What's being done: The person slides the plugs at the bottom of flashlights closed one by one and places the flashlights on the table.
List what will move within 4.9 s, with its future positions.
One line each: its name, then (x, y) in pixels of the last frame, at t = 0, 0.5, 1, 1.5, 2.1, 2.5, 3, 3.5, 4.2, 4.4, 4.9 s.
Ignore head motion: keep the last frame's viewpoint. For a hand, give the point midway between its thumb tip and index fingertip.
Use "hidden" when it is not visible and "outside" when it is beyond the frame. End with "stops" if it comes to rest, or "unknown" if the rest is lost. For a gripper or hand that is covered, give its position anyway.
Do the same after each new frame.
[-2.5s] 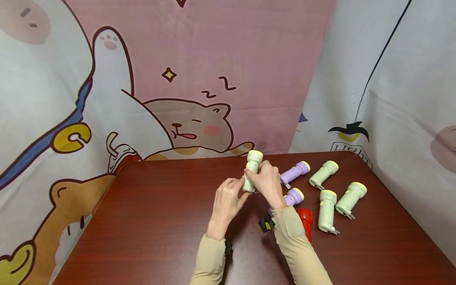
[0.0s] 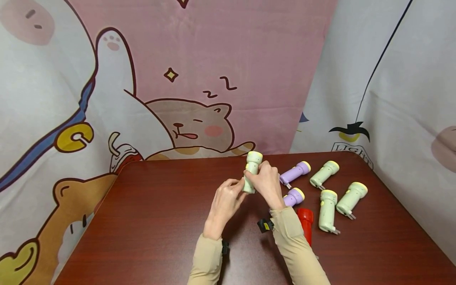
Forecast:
pale green flashlight: (252, 173) (251, 173) (249, 174) (247, 175) (238, 176) (225, 176) (207, 182) (202, 187) stops
left hand: (248, 186) (247, 186) (246, 187) (243, 187) (235, 190) (215, 183) (190, 184) (186, 186) (188, 186) (189, 185) (193, 184)
right hand: (254, 173) (253, 174) (251, 175) (249, 176) (240, 176) (227, 176) (209, 181) (203, 186) (204, 186) (212, 182) (245, 166)

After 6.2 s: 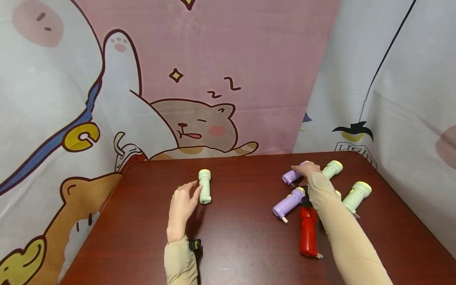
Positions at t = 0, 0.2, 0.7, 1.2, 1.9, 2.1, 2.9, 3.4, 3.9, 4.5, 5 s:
purple flashlight: (298, 172) (297, 172) (297, 168) (290, 159) (276, 159) (271, 161) (261, 168) (259, 170) stops
left hand: (201, 184) (200, 184) (204, 183) (209, 183) (225, 181) (230, 181) (251, 182) (255, 184) stops
right hand: (302, 169) (303, 170) (301, 166) (292, 158) (278, 158) (274, 160) (262, 169) (260, 172) (259, 173) stops

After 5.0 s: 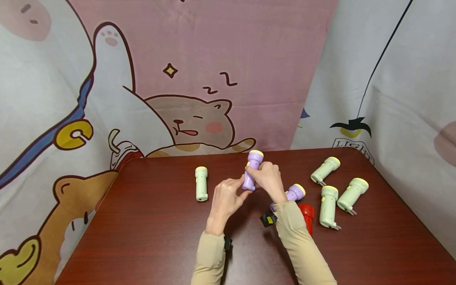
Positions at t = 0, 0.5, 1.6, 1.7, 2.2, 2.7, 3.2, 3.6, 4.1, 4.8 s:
purple flashlight: (252, 170) (252, 170) (251, 171) (251, 171) (250, 172) (250, 172) (250, 172) (249, 173) (245, 173) (234, 173)
left hand: (250, 184) (250, 185) (248, 184) (247, 184) (245, 185) (245, 185) (244, 185) (244, 185) (240, 186) (233, 186)
right hand: (253, 173) (253, 173) (252, 174) (252, 174) (251, 174) (250, 175) (250, 175) (250, 175) (246, 175) (235, 175)

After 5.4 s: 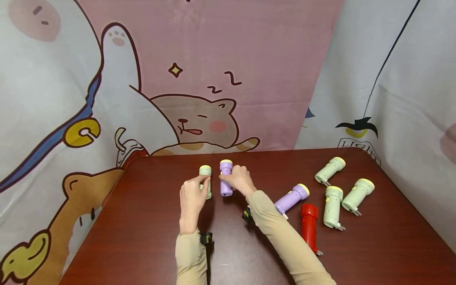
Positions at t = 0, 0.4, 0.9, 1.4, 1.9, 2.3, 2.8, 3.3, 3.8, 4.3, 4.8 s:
purple flashlight: (292, 199) (292, 199) (292, 199) (292, 199) (292, 199) (292, 199) (291, 200) (288, 198) (287, 196) (283, 186) (279, 179)
left hand: (211, 178) (203, 177) (204, 178) (203, 179) (205, 179) (207, 181) (208, 185) (207, 187) (207, 187) (209, 185) (209, 183)
right hand: (227, 178) (224, 181) (222, 181) (226, 180) (256, 177) (281, 183) (293, 190) (290, 195) (289, 196) (286, 186) (282, 180)

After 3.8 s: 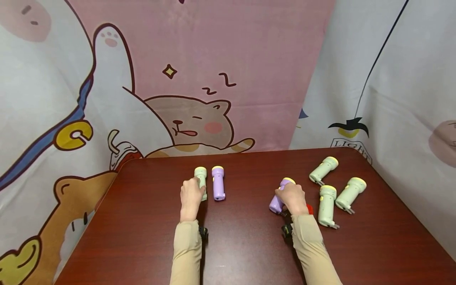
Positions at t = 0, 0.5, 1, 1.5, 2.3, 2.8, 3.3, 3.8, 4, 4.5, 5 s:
purple flashlight: (282, 196) (279, 186) (274, 179) (270, 175) (264, 172) (262, 173) stops
left hand: (203, 189) (204, 186) (205, 185) (210, 177) (251, 183) (261, 188) stops
right hand: (284, 196) (281, 186) (277, 180) (272, 177) (267, 173) (264, 175) (264, 176) stops

